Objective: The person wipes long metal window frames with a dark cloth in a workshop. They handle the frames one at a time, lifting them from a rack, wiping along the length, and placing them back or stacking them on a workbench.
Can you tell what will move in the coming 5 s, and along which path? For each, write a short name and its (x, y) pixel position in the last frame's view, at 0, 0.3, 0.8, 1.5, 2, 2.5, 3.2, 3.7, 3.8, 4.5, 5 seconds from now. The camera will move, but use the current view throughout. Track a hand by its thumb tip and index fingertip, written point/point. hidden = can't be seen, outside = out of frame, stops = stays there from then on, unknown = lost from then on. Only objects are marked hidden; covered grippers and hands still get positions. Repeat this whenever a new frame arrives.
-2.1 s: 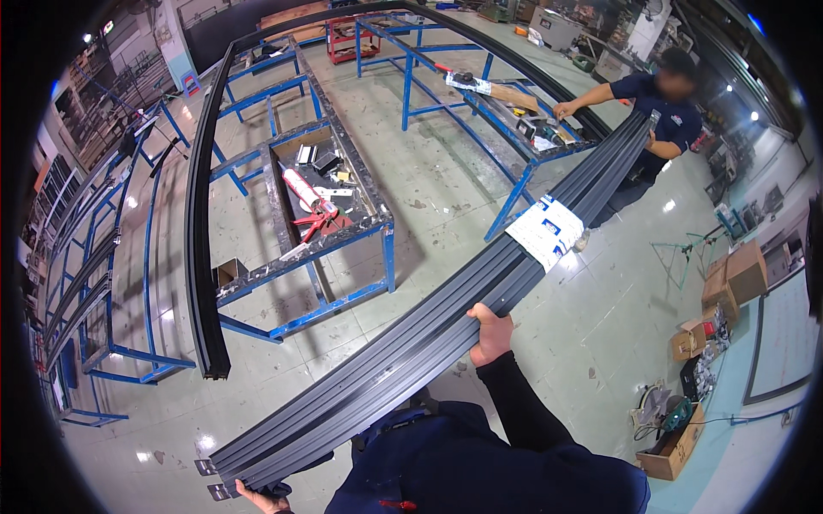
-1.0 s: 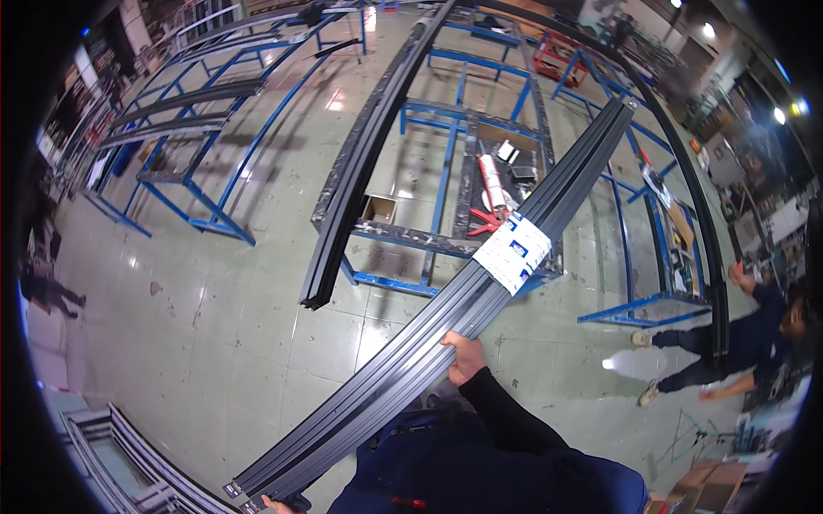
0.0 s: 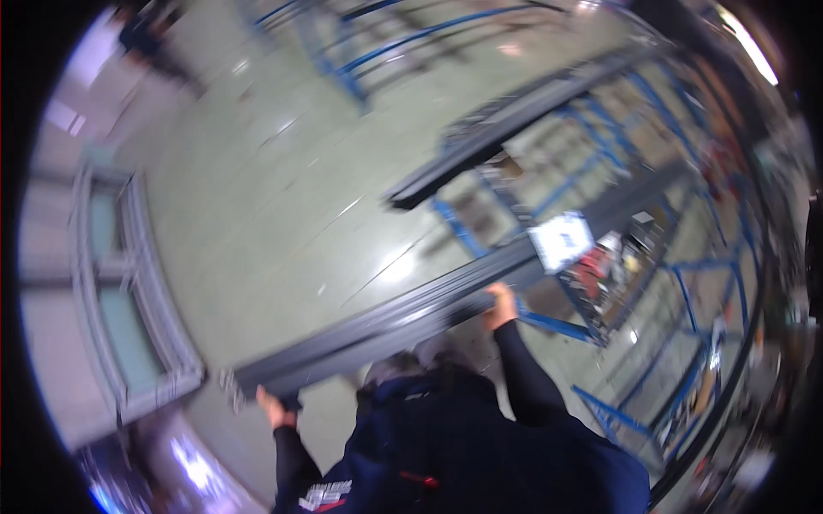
wide grey metal profile with white label: (482, 280) (465, 280) (455, 283) (438, 292) (438, 290) (441, 288) stops
dark cloth: (291, 402) (314, 382) (313, 377) (370, 362) (332, 361) stops
silver corner bracket: (241, 383) (241, 383) (241, 383) (241, 383) (241, 383) (237, 382) (219, 382) (240, 366) (243, 366) (246, 361) (249, 356)
left hand: (261, 383)/(276, 373) (277, 366)/(295, 361) (283, 357)/(303, 354) (286, 360)/(307, 358) (261, 384)/(242, 373) (253, 383)/(243, 365) (227, 377)/(223, 367) (246, 359)/(243, 353) (246, 358)/(243, 352) stops
right hand: (495, 291)/(495, 289) (485, 295)/(477, 290) (310, 384)/(312, 365) (373, 341)/(371, 338) (352, 330)/(353, 330) stops

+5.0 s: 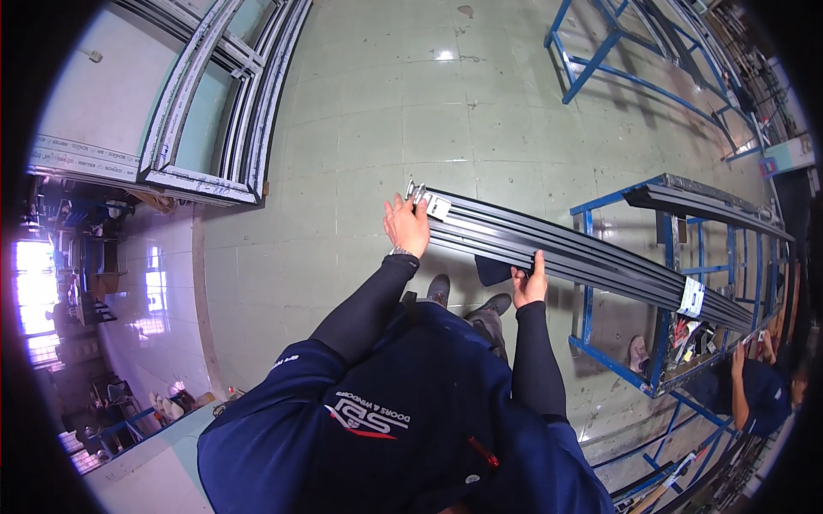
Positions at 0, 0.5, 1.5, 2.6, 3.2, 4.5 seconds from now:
wide grey metal profile with white label: (615, 267) (615, 267) (633, 276) (654, 272) (654, 272) (628, 274)
dark cloth: (494, 271) (492, 270) (553, 288) (605, 397) (698, 390) (587, 329)
silver corner bracket: (435, 206) (403, 198) (480, 206) (706, 353) hidden hidden
silver corner bracket: (413, 191) (386, 189) (500, 207) (714, 355) hidden hidden
left hand: (422, 204)/(413, 198) (388, 199)/(379, 197) (481, 205)/(482, 212) (712, 346)/(708, 338) (704, 373)/(697, 370) (488, 216)/(478, 195)
right hand: (541, 252)/(531, 254) (539, 251)/(530, 255) (577, 270)/(563, 281) (602, 391)/(598, 393) (694, 397)/(698, 397) (617, 379)/(619, 372)

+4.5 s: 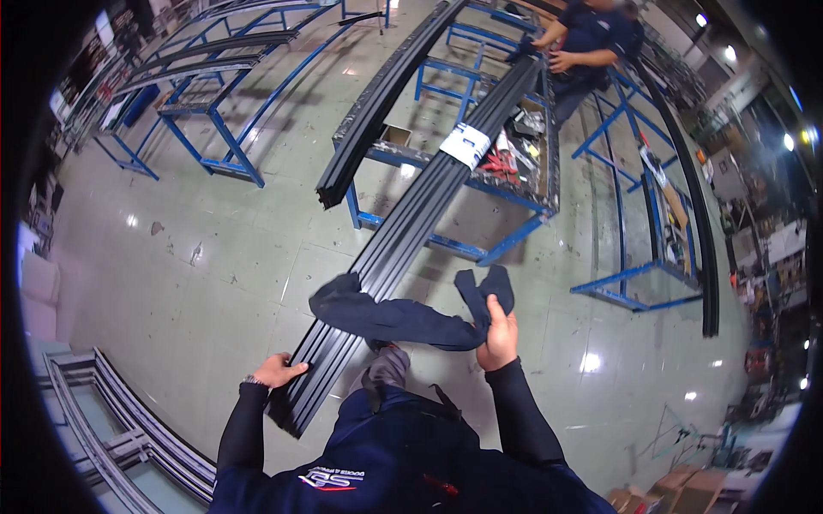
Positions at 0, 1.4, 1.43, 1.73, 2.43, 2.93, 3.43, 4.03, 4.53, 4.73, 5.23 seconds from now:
dark cloth: (424, 321) (228, 371) (215, 368) (254, 313) (340, 209) (330, 199) (332, 203) (316, 223) (333, 187) (308, 226) (316, 230)
left hand: (304, 361)/(288, 355) (233, 359)/(262, 362) (216, 357)/(244, 362) (220, 313)/(235, 322) (374, 145)/(360, 130) stops
right hand: (493, 298)/(489, 289) (189, 412)/(205, 393) (192, 396)/(207, 377) (273, 313)/(274, 294) (344, 197)/(339, 195) (332, 199)/(325, 206) (322, 201)/(326, 209) (337, 217)/(336, 225) (329, 190)/(328, 203) (318, 220)/(315, 231) (336, 221)/(331, 235)

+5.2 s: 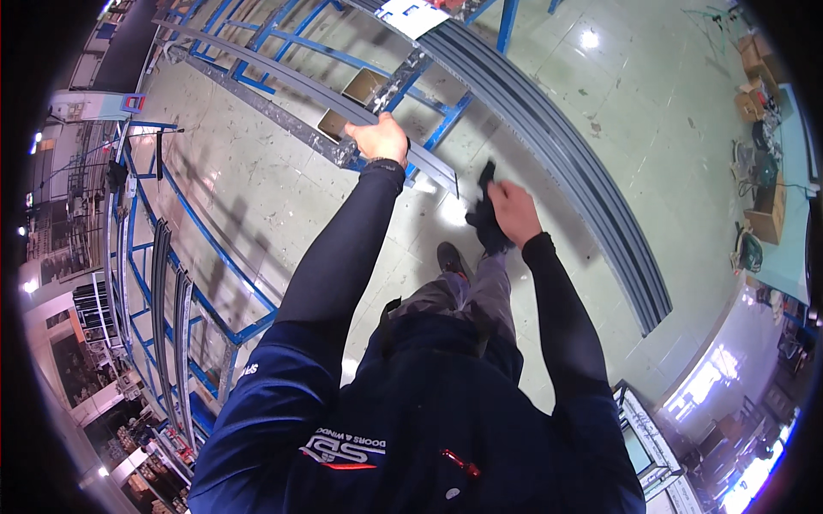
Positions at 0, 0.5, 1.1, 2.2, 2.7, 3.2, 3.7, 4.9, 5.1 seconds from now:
dark cloth: (486, 216) (451, 191) (460, 198) (480, 206) (504, 196) (484, 220) (465, 212) (460, 222) (448, 224)
left hand: (388, 110)/(349, 124) (384, 111)/(345, 127) (378, 114)/(342, 127) (373, 121)/(329, 139) (374, 120)/(329, 137) (374, 120)/(329, 138) (375, 116)/(333, 132) (466, 236)/(466, 223) (458, 234)/(463, 225)
right hand: (489, 184)/(495, 199) (451, 179)/(458, 193) (453, 172)/(455, 184) (453, 181)/(455, 191) (451, 181)/(455, 189) (461, 209)/(469, 221) (474, 196)/(480, 209) (485, 232)/(475, 233) (474, 238)/(468, 248)

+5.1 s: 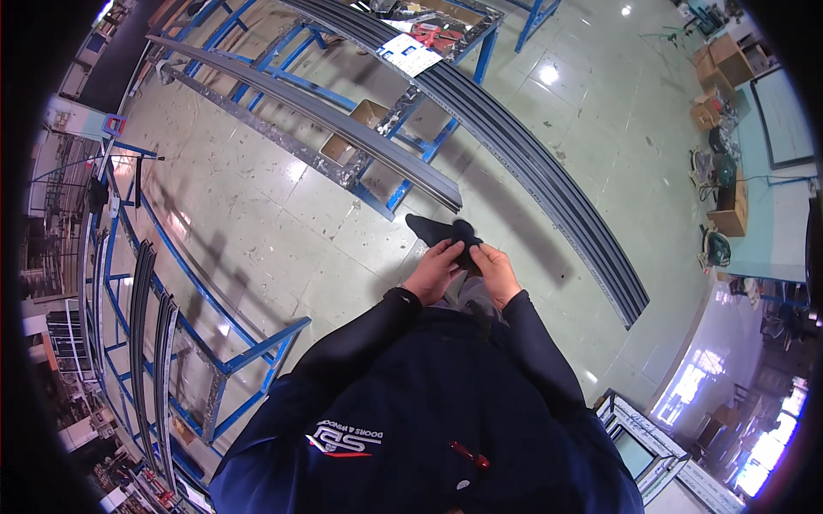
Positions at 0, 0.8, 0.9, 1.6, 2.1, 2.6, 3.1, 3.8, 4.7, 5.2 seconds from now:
dark cloth: (447, 236) (453, 188) (475, 184) (494, 237) (470, 241) (471, 224) (474, 206) (472, 221) (467, 231) (474, 237)
left hand: (458, 244)/(460, 237) (385, 130)/(339, 140) (384, 132)/(341, 138) (365, 130)/(337, 140) (378, 129)/(348, 136) (379, 133)/(349, 138) (371, 142)/(337, 146) (359, 145)/(323, 152) stops
right hand: (472, 248)/(466, 258) (449, 184)/(455, 180) (473, 193)/(478, 191) (454, 197)/(461, 191) (468, 241)/(476, 233) (477, 212)/(476, 215) (476, 203)/(472, 202) (465, 222)/(460, 222) (464, 211)/(455, 218) (465, 224)/(452, 229)

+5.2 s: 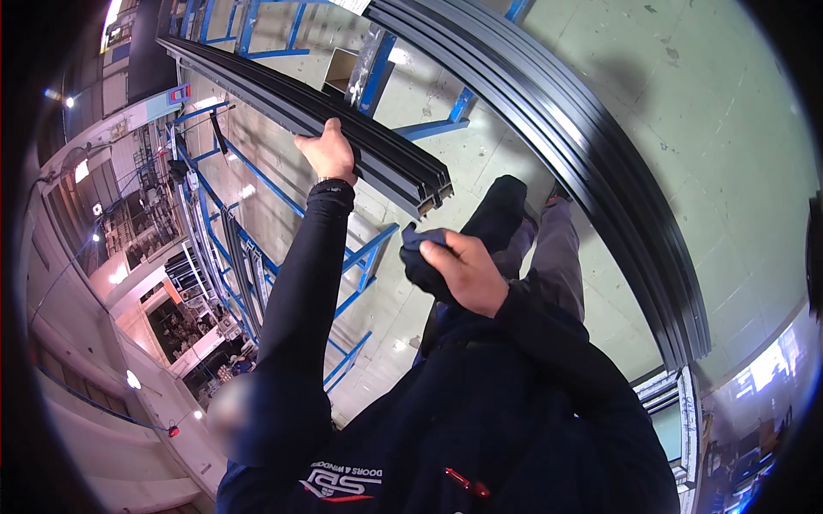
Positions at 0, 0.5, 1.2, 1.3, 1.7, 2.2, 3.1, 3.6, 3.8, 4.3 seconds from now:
wide grey metal profile with white label: (502, 77) (502, 77) (502, 77) (502, 77) (570, 172) (614, 200) (608, 215) (607, 196) (597, 201) (603, 197)
dark cloth: (444, 257) (490, 196) (589, 346) (610, 381) (646, 445) (677, 410) (670, 397) (669, 353) (668, 366) (658, 380)
left hand: (333, 119)/(302, 136) (336, 118)/(310, 127) (383, 162)/(397, 169) (467, 208)/(473, 216) (645, 302)/(639, 275) (660, 271)/(644, 254) (650, 281)/(636, 263) (663, 270)/(646, 255) stops
right hand: (425, 246)/(418, 244) (471, 192)/(475, 201) (609, 353)/(619, 339) (634, 395)/(645, 383) (660, 472)/(668, 464) (705, 370)/(713, 360) (681, 362)/(690, 356) (675, 354)/(678, 349) (675, 365)/(678, 358) (661, 358)/(665, 352)

